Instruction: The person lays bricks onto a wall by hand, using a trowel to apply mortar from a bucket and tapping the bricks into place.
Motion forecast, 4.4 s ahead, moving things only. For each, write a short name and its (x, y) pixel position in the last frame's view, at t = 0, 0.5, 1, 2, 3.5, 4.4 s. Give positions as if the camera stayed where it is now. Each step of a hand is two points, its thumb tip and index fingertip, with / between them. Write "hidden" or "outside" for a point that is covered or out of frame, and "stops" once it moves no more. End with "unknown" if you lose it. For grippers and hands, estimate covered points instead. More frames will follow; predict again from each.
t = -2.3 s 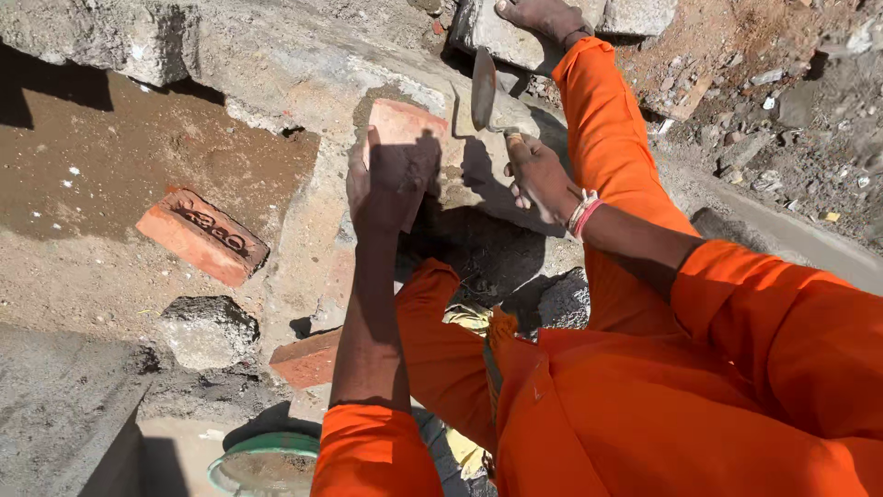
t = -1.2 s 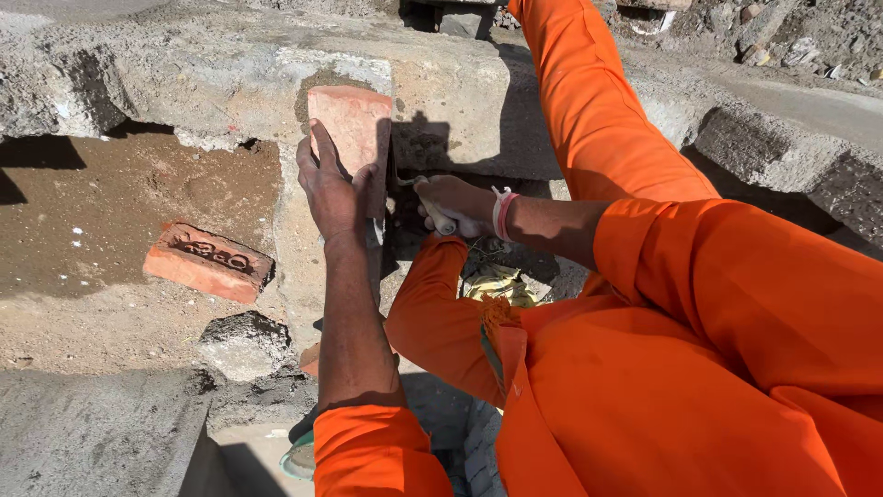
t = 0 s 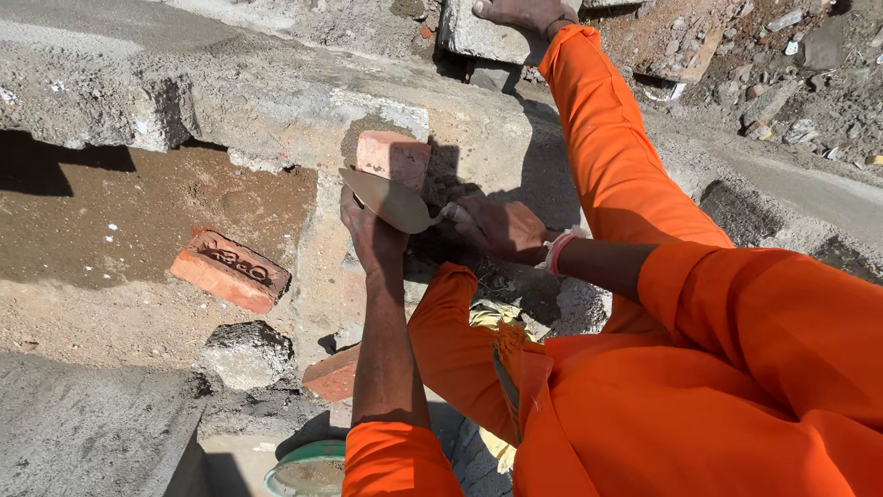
steel trowel with wooden handle: (397, 206) (401, 208) (373, 211) hidden (349, 448) (280, 294)
red clay brick: (333, 374) (333, 374) (333, 374) (404, 376) (383, 416) (375, 440)
pale pink brick: (392, 166) (399, 165) (398, 228) stops
left hand: (402, 210)/(376, 182) (398, 203)/(363, 185) (378, 357)/(372, 385) (413, 386)/(396, 403) (386, 380)/(391, 414) (393, 399)/(389, 441)
right hand: (457, 231)/(455, 211) (464, 231)/(463, 207) (438, 226)/(429, 216) (314, 463)/(301, 462) (361, 441)/(346, 436) (334, 302)/(321, 287)

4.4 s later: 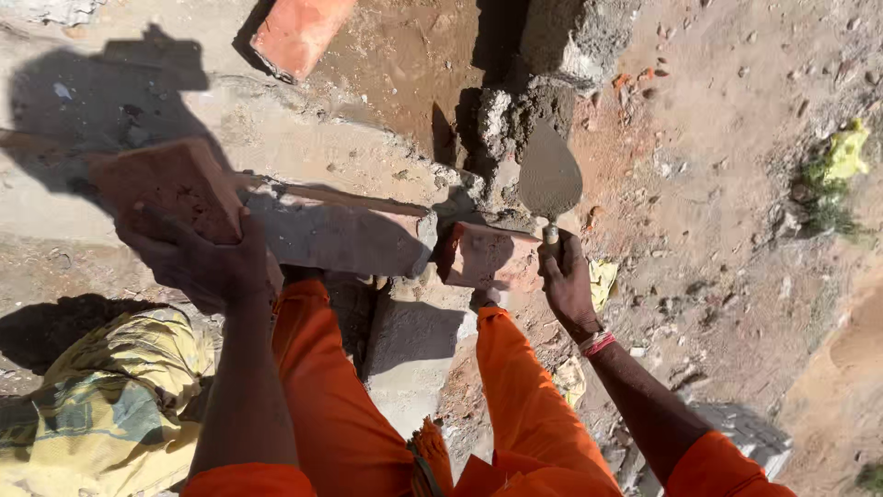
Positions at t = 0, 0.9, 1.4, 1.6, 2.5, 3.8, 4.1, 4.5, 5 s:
steel trowel with wooden handle: (549, 186) outside (210, 130) (479, 143) (538, 220) (598, 264) (582, 239) (598, 186) (555, 216)
red clay brick: (172, 193) (221, 244) (168, 191) (159, 173) (191, 177) (581, 157) (569, 164) (547, 164) (540, 160)
left hand: (244, 225)/(141, 212) (303, 256)/(216, 222) (247, 205)/(163, 190) (238, 192)/(152, 176) (224, 182)/(108, 150) (569, 178)/(551, 112) (559, 179)/(530, 120) (534, 178)/(509, 125) (533, 163)/(502, 119)
right hand: (545, 250)/(548, 234) outside (233, 158)/(244, 158) (486, 181)/(486, 141) (578, 261)/(579, 244) (590, 309)/(590, 302) (586, 279)/(578, 272) (602, 233)/(592, 219) (554, 255)/(544, 265)

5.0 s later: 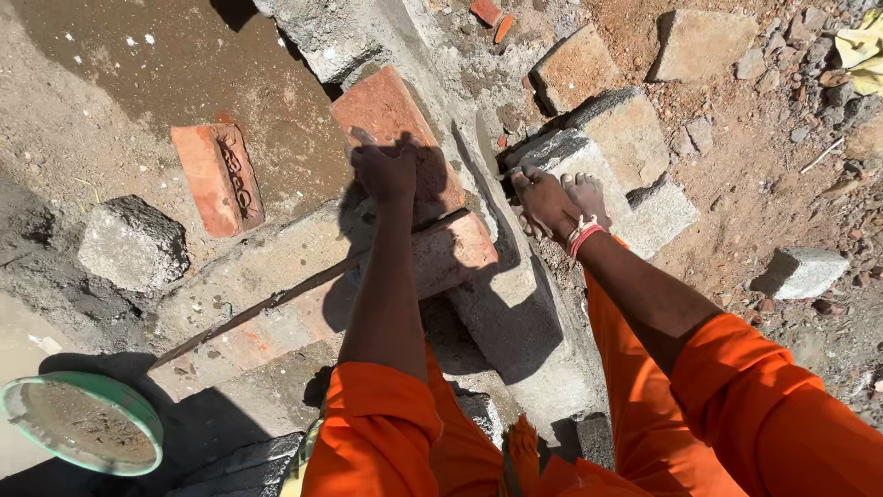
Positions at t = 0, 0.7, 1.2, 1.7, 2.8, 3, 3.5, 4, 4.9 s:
steel trowel with wooden handle: (487, 149) (432, 127) (469, 169) (468, 184) (408, 343) (393, 338) (368, 341) (78, 369) (204, 378)
red clay brick: (399, 145) (395, 144) (394, 145) (397, 149) (339, 207) stops
left hand: (414, 138)/(360, 136) (415, 136)/(350, 126) (414, 138)/(349, 126) (399, 135)/(339, 117) (444, 438)/(438, 422) (450, 440)/(446, 427) (382, 434)/(366, 437) (422, 397)/(407, 386) (402, 420)/(388, 402)
right hand: (514, 188)/(525, 196) (474, 128)/(476, 122) (506, 165)/(503, 158) (502, 198)/(504, 213) (443, 354)/(436, 347) (421, 348)/(428, 336) (391, 351)/(412, 339) (93, 369)/(80, 352) (206, 387)/(213, 366)

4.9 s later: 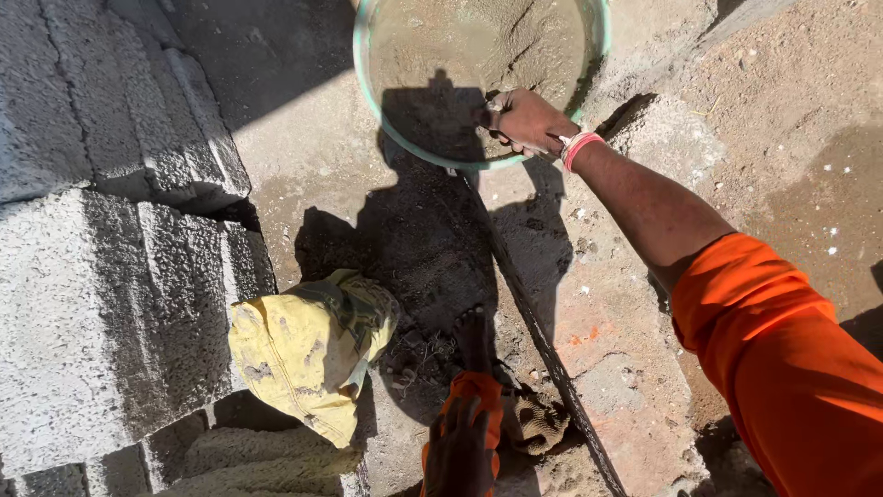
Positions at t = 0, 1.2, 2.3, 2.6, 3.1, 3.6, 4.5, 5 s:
steel trowel with wooden handle: (490, 110) (719, 472) (604, 450) (635, 426) (639, 436) (634, 460) (695, 442) (608, 75)
left hand: (492, 457)/(481, 412) (547, 361)/(547, 371) (699, 357)/(670, 334) (693, 389)/(652, 364) (705, 389)/(661, 365) (700, 392)/(659, 365) (656, 388)/(645, 362) (537, 358)/(517, 331)
right hand: (484, 117)/(497, 124) outside outside/(623, 487) (651, 478)/(632, 477) (638, 493)/(620, 481) outside outside (651, 156)/(681, 156)

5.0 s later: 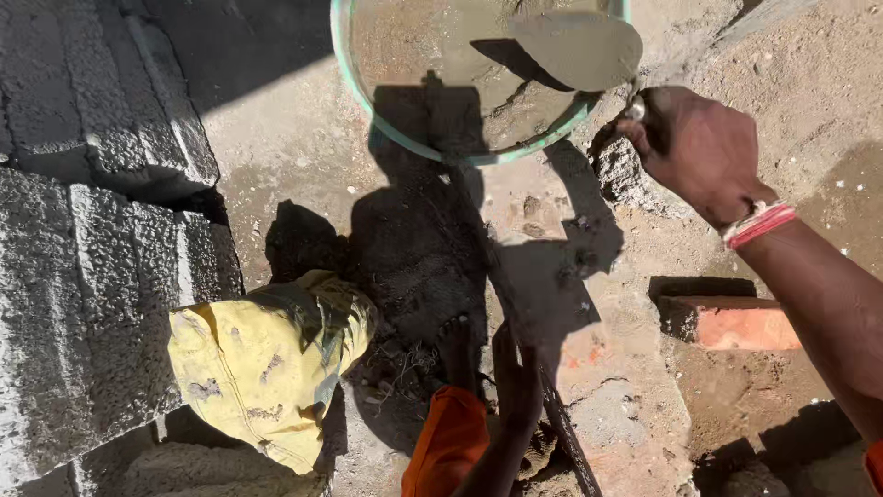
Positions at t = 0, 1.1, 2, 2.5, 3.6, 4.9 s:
steel trowel with wooden handle: (582, 52) (485, 63) (462, 99) (710, 409) outside (795, 489)
left hand: (520, 339)/(505, 314) (432, 319)/(427, 302) (385, 135)/(383, 140) (608, 273)/(572, 233) (856, 375)/(794, 332) (756, 404)/(718, 364)
right hand: (625, 131)/(659, 132) (523, 78)/(551, 53) (474, 106)/(492, 106) outside/(713, 488) outside outside

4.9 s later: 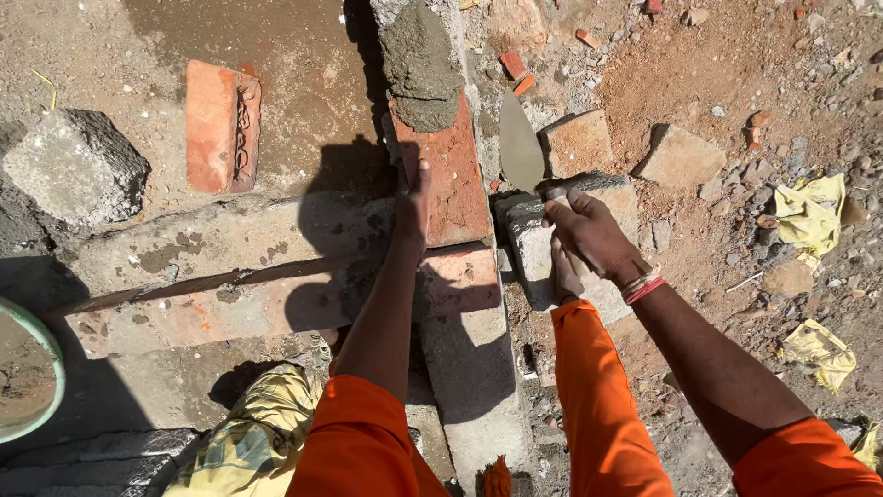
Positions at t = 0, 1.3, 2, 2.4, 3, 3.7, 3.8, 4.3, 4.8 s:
steel trowel with wooden handle: (521, 152) (508, 150) (512, 184) (505, 154) (504, 132) (502, 169) (508, 149) (446, 50) (429, 90)
left hand: (425, 165)/(412, 155) (422, 166)/(416, 158) (425, 147)/(403, 150) (430, 150)/(408, 148) (428, 146)/(405, 140) (417, 153)/(408, 158) (424, 154)/(412, 159) (368, 41)/(370, 39) (370, 52)/(382, 53)
right hand: (555, 202)/(547, 211) (548, 153)/(534, 182) (550, 216)/(534, 237) (548, 179)/(532, 212) (542, 160)/(532, 196) (537, 198)/(529, 234) (538, 194)/(532, 222) (513, 86)/(530, 79) (515, 100)/(538, 104)

